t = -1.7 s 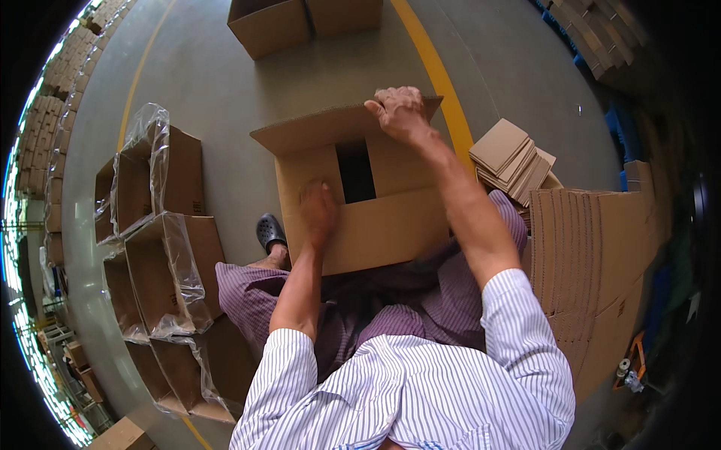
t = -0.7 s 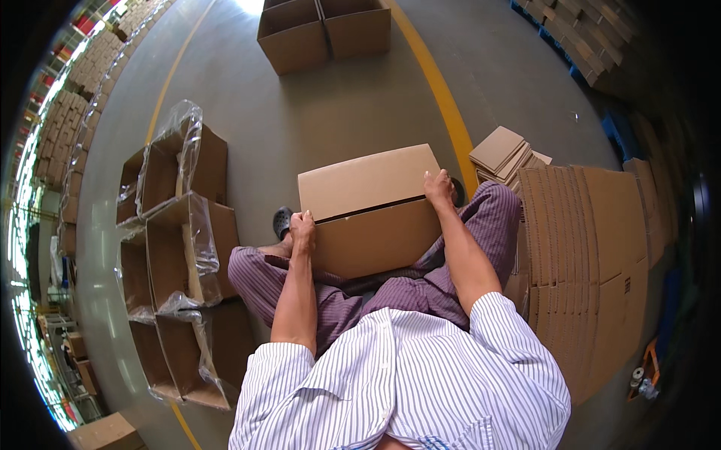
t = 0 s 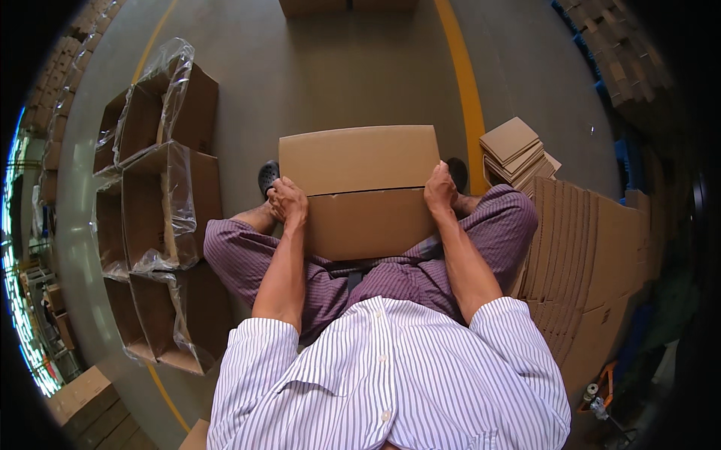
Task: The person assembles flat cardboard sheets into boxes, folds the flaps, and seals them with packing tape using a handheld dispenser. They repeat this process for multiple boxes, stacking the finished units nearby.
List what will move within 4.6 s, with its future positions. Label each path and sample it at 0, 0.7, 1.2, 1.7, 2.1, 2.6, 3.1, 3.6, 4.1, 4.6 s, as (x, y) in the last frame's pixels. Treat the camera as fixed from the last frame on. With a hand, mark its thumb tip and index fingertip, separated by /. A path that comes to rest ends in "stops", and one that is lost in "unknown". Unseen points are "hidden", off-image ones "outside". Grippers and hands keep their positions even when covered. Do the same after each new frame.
brown cardboard box: (363, 191) (365, 204) (382, 175) (404, 169) (402, 179) (379, 185) (382, 182) (373, 185) (350, 185) (354, 185)
blue tape dispenser with tape roll: hidden hidden (268, 318) (290, 305) (303, 302) (295, 300) (306, 303) (283, 287) (163, 248) (394, 188)
left hand: (286, 177)/(280, 183) (344, 176)/(333, 154) (394, 193)/(392, 175) (297, 304)/(301, 309) (319, 295)/(321, 291) (315, 293)/(316, 287) (317, 284)/(319, 276) (288, 285)/(285, 275) (155, 287)/(130, 249) (373, 183)/(372, 180)
right hand: (437, 165)/(440, 162) (438, 174)/(441, 173) (448, 157)/(452, 163) (455, 161)/(457, 160) (458, 163)/(459, 161) (445, 166)/(448, 170) (450, 168)/(451, 166) (447, 169)/(449, 165) (430, 169)/(430, 175) (426, 172)/(428, 177)

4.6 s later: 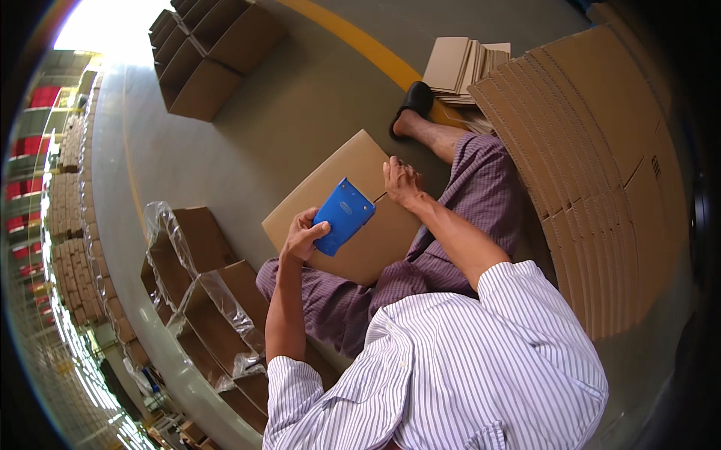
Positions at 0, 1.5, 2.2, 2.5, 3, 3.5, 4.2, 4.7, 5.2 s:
blue tape dispenser with tape roll: (341, 217) (352, 220) (363, 212) (363, 212) (361, 212) (349, 221) (283, 279) stops
left hand: (327, 222)/(333, 216) (348, 213)/(338, 218) (363, 204)/(347, 207) (363, 203)/(348, 208) (364, 202)/(350, 208) (357, 215)/(345, 218) (287, 280)/(284, 275) (292, 286)/(288, 284) (298, 278)/(292, 277)
right hand: (385, 165)/(392, 166) (411, 153)/(411, 160) (411, 161)/(417, 169) (404, 168)/(412, 171) (404, 154)/(411, 158) (386, 155)/(405, 143) (370, 169)/(379, 145) (300, 243)/(291, 223) (299, 254)/(291, 226)

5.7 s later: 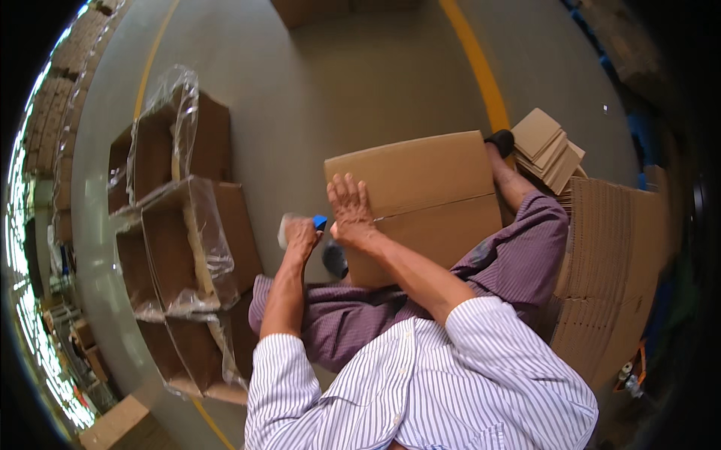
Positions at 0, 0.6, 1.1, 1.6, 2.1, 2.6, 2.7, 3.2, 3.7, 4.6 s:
brown cardboard box: (415, 209) (415, 209) (415, 205) (408, 195) (397, 192) (389, 156) (395, 158) (398, 190) (402, 190) (396, 161)
blue tape dispenser with tape roll: (302, 228) (380, 187) stops
left hand: (324, 235)/(307, 232) (387, 207)/(381, 196) (269, 228)/(272, 222) (314, 173)/(309, 168) (315, 176)/(300, 168) (311, 188)/(303, 200) (330, 201)/(319, 216) (232, 209)/(249, 201) (306, 171)/(319, 170) (342, 210)/(328, 202)
right hand: (335, 224)/(332, 184) (456, 205)/(471, 191) (486, 158)/(480, 162) (468, 134)/(466, 131) (469, 194)/(504, 191) (441, 152)/(465, 136) (442, 145)/(465, 128) (514, 133)/(500, 137) (446, 136)/(457, 132) (431, 235)/(439, 201)

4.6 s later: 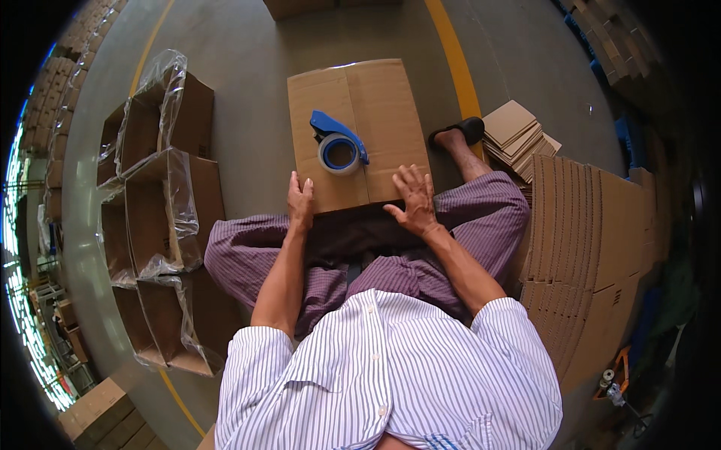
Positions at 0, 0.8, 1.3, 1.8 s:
blue tape dispenser with tape roll: (339, 145) (341, 138) (368, 197) (363, 235)
left hand: (306, 180)/(295, 173) (356, 162)/(352, 155) (320, 216)/(357, 205) (333, 245)/(324, 225)
right hand: (388, 209)/(397, 175) (367, 194)/(361, 174) (386, 214)/(394, 173) (399, 209)/(396, 210)

